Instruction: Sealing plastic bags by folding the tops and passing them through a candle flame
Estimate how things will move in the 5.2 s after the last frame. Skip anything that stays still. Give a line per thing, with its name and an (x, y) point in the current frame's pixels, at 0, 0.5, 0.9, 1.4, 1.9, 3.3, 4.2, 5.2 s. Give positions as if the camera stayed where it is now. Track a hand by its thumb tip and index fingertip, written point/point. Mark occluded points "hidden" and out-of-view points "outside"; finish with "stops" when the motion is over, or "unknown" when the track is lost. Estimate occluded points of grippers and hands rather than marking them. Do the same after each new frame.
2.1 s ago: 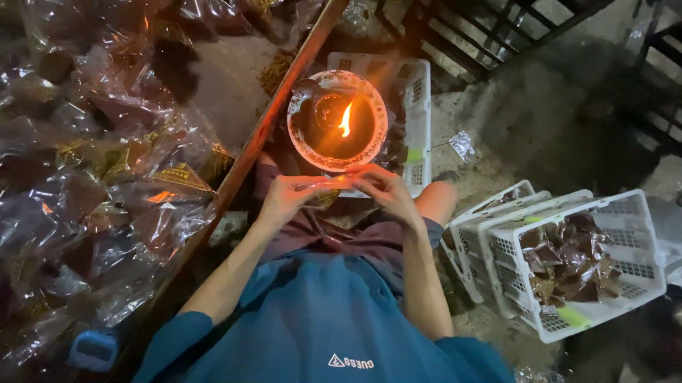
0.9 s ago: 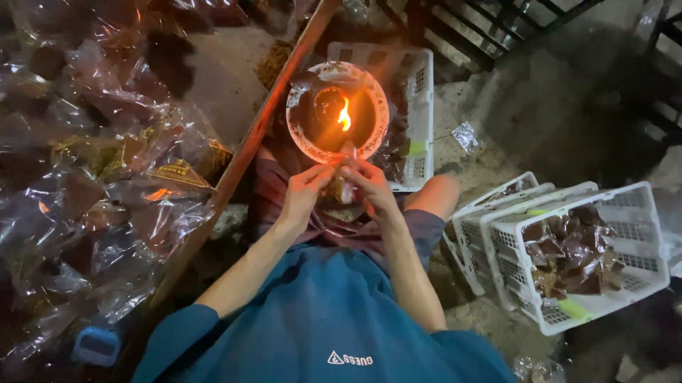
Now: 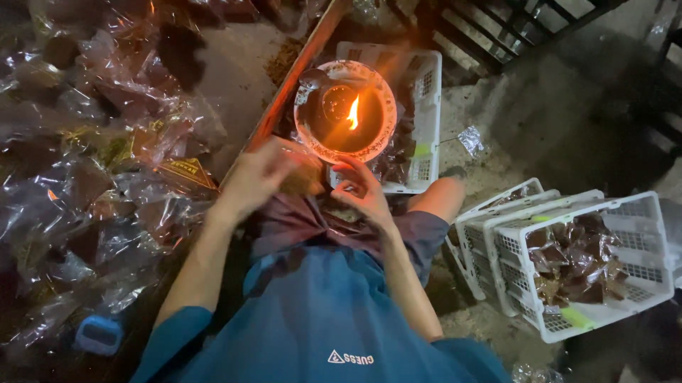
clear plastic bag with brown filling and gold label: (298, 173) (344, 190) (346, 213) (343, 196) (337, 183) hidden hidden hidden
left hand: (293, 167)/(284, 162) (338, 196)/(340, 186) (347, 212)/(344, 215) (345, 190)/(345, 187) (332, 165)/(340, 173) (210, 149)/(185, 127) (202, 106)/(183, 109) (347, 200)/(351, 196)
right hand: (331, 195)/(343, 157) (349, 174)/(355, 179) (350, 168)/(351, 167) (360, 189)/(355, 183) (353, 170)/(347, 170) (387, 184)/(389, 179) (319, 196)/(318, 184) (380, 166)/(380, 161)

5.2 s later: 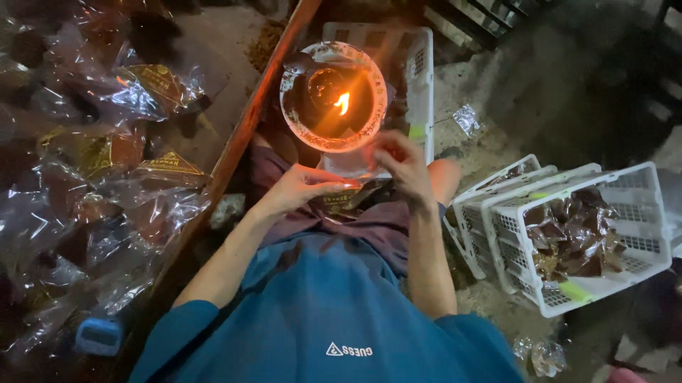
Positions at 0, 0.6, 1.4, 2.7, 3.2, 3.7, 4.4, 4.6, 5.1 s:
clear plastic bag with brown filling and gold label: (343, 186) (334, 174) (344, 147) hidden hidden hidden hidden hidden hidden
clear plastic bag with brown filling and gold label: (157, 87) (157, 87) (157, 87) (215, 101) (332, 168) (348, 184) (342, 188) (341, 179) (330, 169)
left hand: (340, 188)/(344, 184) (332, 169)/(335, 163) (327, 161)/(349, 176) (248, 123)/(249, 104) (321, 169)/(326, 164) (333, 170)/(339, 181) (342, 185)/(345, 184) (334, 176)/(334, 163) (319, 161)/(328, 164)
right hand: (371, 152)/(371, 147) (360, 165)/(357, 164) (347, 123)/(346, 126) (341, 173)/(337, 172) (336, 166)/(343, 160) (360, 151)/(360, 152) (361, 179)/(353, 173) (362, 166)/(365, 167) (337, 152)/(332, 148)

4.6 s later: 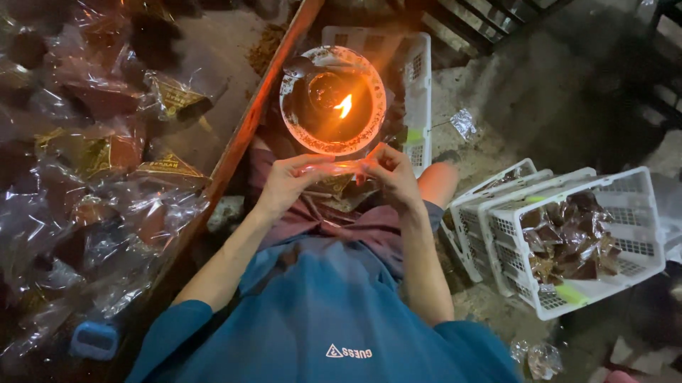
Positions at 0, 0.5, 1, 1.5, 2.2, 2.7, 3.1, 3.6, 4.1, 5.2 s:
clear plastic bag with brown filling and gold label: (337, 179) (326, 168) (324, 154) (386, 158) hidden hidden hidden hidden hidden hidden
clear plastic bag with brown filling and gold label: (177, 95) (177, 95) (177, 95) (177, 95) (212, 106) (218, 99) (208, 105) (310, 169) (332, 205) (339, 146)
left hand: (329, 176)/(329, 163) (314, 161)/(323, 164) (308, 164)/(314, 165) (282, 127)/(276, 117) (231, 117)/(211, 105) (204, 90)/(207, 87) (188, 93)/(196, 90) (284, 145)/(308, 149) (333, 200)/(336, 199) (320, 161)/(347, 187)
right hand: (357, 166)/(361, 167) (332, 152)/(328, 148) (329, 145)/(329, 148) (401, 144)/(402, 147) (321, 237)/(323, 236) (309, 295)/(296, 270) (299, 243)/(306, 196) (333, 170)/(359, 132) (361, 193)/(355, 185) (343, 116)/(335, 122)

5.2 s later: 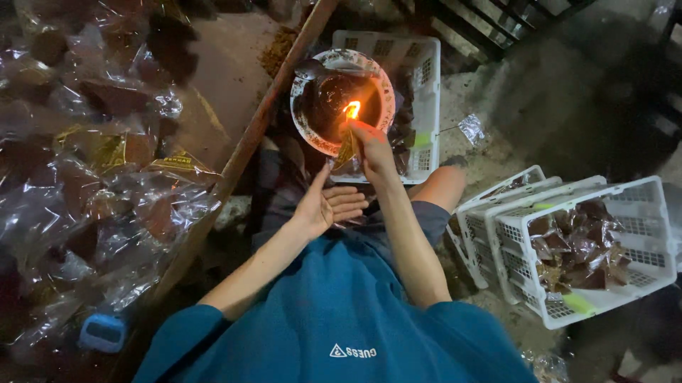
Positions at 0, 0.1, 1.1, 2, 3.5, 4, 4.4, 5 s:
clear plastic bag with brown filling and gold label: hidden hidden hidden hidden (337, 203) (334, 225) (330, 217) (332, 183)
left hand: (327, 165)/(354, 190) (329, 166)/(347, 181) outside (248, 80)/(219, 46) (337, 200)/(341, 198) (337, 230)/(331, 226) (330, 212)/(334, 213) (327, 168)/(329, 165)
right hand: (352, 120)/(343, 126) (350, 126)/(349, 135) (416, 173)/(422, 164) (382, 177)/(379, 170) (358, 175)/(367, 172) (357, 212)/(342, 207) (354, 204)/(345, 197) (361, 170)/(357, 158)

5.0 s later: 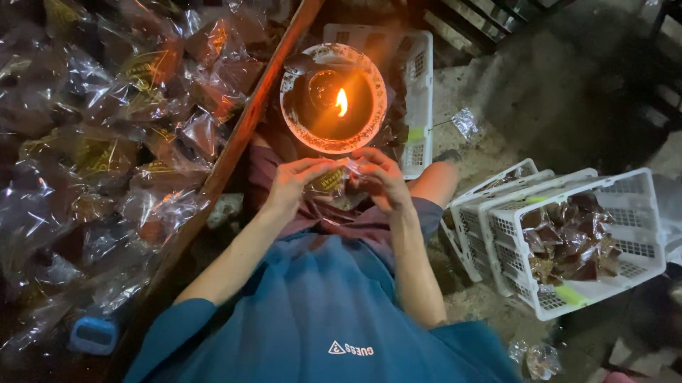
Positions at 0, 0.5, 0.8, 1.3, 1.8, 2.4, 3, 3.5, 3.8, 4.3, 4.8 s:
clear plastic bag with brown filling and gold label: (331, 180) (346, 157) (330, 154) (407, 180) hidden hidden hidden hidden hidden hidden hidden
clear plastic bag with brown filling and gold label: hidden hidden hidden (221, 96) (216, 92) (333, 181) (349, 190) (347, 187) (342, 201) (325, 166) (351, 151)
left hand: (327, 164)/(329, 161) (327, 165)/(348, 188) (315, 158)/(318, 156) (309, 132)/(307, 122) (231, 111)/(205, 74) (329, 169)/(325, 158) (348, 186)/(352, 172) (333, 173)/(326, 195) (344, 198)/(348, 193) (319, 156)/(322, 153) (341, 178)/(358, 198)
right hand: (360, 167)/(357, 155) (347, 124)/(344, 132) (336, 154)/(344, 171) (409, 160)/(420, 177) (369, 181)/(371, 175) (343, 165)/(342, 154) (356, 165)/(376, 169) (388, 149)/(394, 151) (357, 196)/(350, 182) (367, 168)/(365, 154) (353, 123)/(345, 133)

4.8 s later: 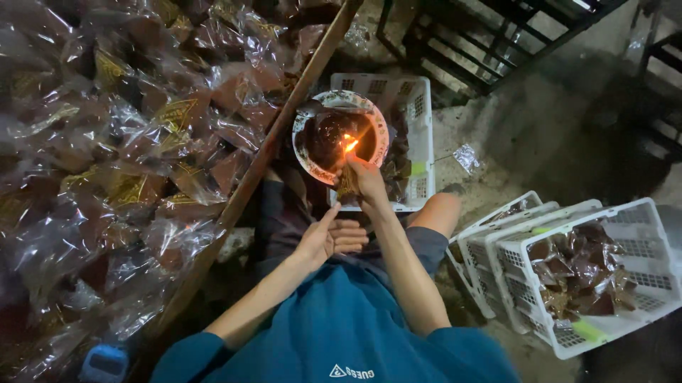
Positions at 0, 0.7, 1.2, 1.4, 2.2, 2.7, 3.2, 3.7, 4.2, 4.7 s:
clear plastic bag with brown filling and gold label: (347, 181) (416, 187) hidden hidden hidden hidden hidden hidden hidden hidden
clear plastic bag with brown filling and gold label: hidden hidden (220, 56) (280, 128) (349, 231) (341, 215) (335, 208) (339, 189) (390, 191) hidden
left hand: (339, 207)/(358, 226) (267, 85)/(261, 68) (237, 64)/(221, 47) (308, 136)/(283, 120) (359, 235)/(360, 233) (347, 215)/(346, 209) (331, 193)/(337, 196) (321, 188)/(331, 195) (318, 145)/(320, 147) (288, 136)/(254, 116)
right hand: (349, 155)/(342, 165) (427, 180)/(432, 173) (369, 212)/(366, 202) (362, 203)/(362, 184) (354, 190)/(349, 205) (365, 206)/(361, 203) (345, 190)/(342, 182) (344, 168)/(360, 159) (407, 172)/(410, 176) (398, 189)/(400, 183)

